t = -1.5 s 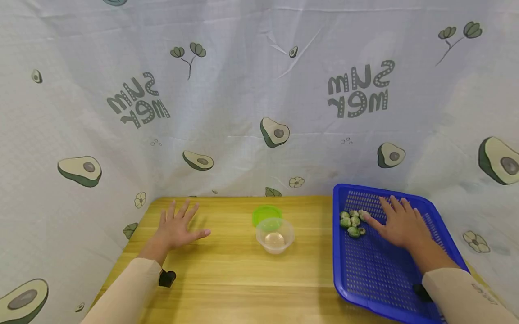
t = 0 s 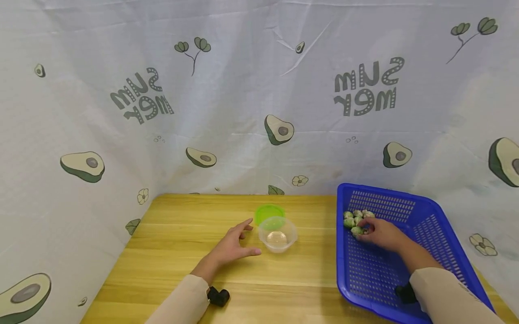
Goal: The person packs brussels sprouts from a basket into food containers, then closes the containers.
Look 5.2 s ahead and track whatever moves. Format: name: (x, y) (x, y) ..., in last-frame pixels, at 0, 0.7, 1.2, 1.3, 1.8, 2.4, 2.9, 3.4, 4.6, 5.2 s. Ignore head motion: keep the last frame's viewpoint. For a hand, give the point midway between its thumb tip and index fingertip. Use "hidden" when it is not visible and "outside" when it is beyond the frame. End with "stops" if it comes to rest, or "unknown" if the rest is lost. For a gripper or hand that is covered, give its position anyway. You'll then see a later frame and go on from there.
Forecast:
green brussels sprout: (357, 231) (356, 231) (357, 222) (357, 219) (351, 199) (318, 203) (296, 216) (289, 230) (276, 244) (276, 244)
left hand: (266, 236) (280, 235) (281, 235) stops
right hand: (369, 234) (368, 235) (367, 225) (366, 222) (362, 202) (328, 206) (306, 221) (299, 233) (314, 218) (359, 203)

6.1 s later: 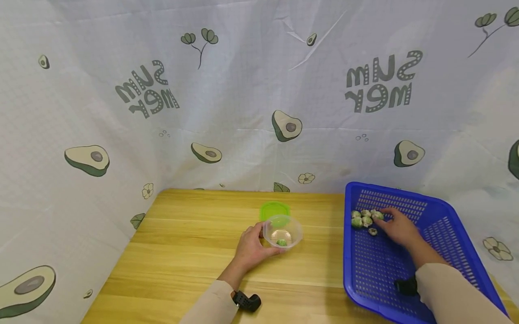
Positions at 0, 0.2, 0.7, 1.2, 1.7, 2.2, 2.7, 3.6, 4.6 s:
pale green brussels sprout: (378, 216) (378, 216) (380, 217) (382, 212) (368, 195) (339, 191) (309, 204) (285, 234) (285, 234)
right hand: (392, 216) (392, 217) (396, 219) (396, 214) (380, 197) (349, 193) (318, 208) (303, 229) (349, 197)

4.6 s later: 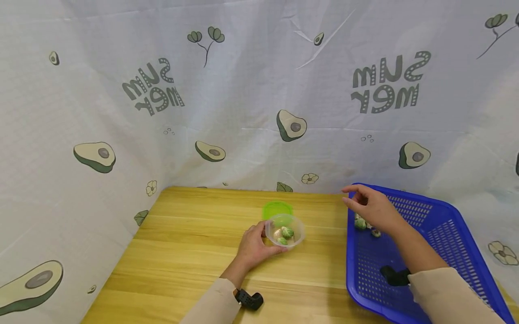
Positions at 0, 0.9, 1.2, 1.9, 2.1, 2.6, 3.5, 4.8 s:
light green brussels sprout: hidden (370, 222) (370, 222) (374, 219) (375, 213) (367, 194) (319, 211) (290, 239)
right hand: (353, 198) (387, 218) (386, 222) (390, 218) (390, 212) (379, 196) (328, 212) (304, 233)

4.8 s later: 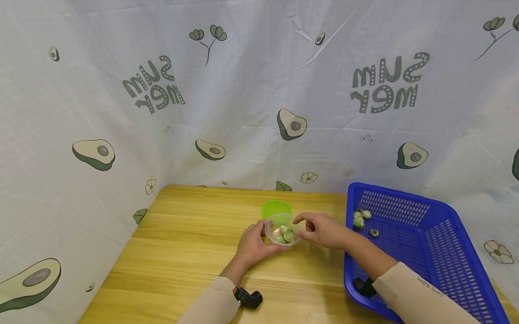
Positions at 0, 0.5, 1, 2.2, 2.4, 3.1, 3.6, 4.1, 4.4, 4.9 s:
small brussels sprout: (374, 232) (374, 232) (374, 232) (374, 231) (374, 229) (363, 206) (343, 197) (305, 212) (295, 219) (295, 228)
right hand: (304, 231) (319, 218) (360, 205) (387, 234) (387, 231) (373, 210) (353, 202) (316, 217) (306, 223) (310, 224)

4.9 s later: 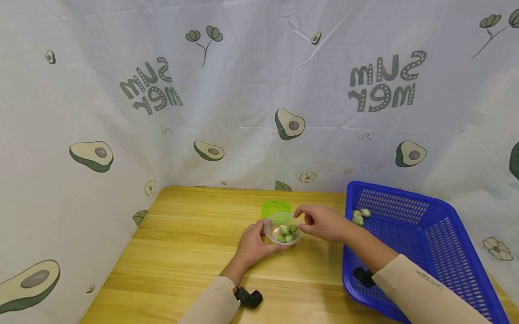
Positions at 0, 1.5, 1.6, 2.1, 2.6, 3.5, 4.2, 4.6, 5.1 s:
green and white brussels sprout: (358, 221) (358, 221) (357, 221) (358, 222) (360, 219) (350, 194) (310, 216) (296, 229) (290, 229)
right hand: (307, 225) (378, 221) (377, 224) (375, 229) (375, 228) (362, 198) (321, 220) (308, 232) (301, 231)

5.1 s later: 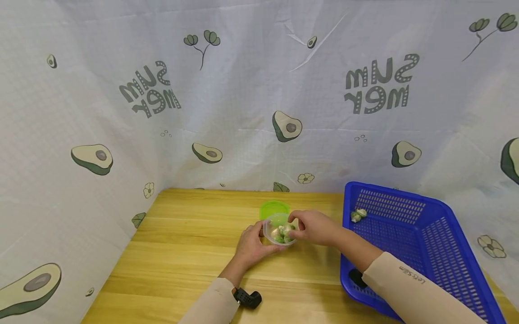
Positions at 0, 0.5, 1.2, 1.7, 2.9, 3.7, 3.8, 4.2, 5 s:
green and white brussels sprout: (289, 229) (274, 230) stops
green and white brussels sprout: (355, 217) (355, 217) (355, 217) (355, 217) (356, 213) (357, 190) (352, 188) (329, 189) (292, 226)
right hand: (300, 231) (306, 228) (360, 197) (371, 214) (370, 215) (370, 190) (364, 188) (340, 191) (301, 226)

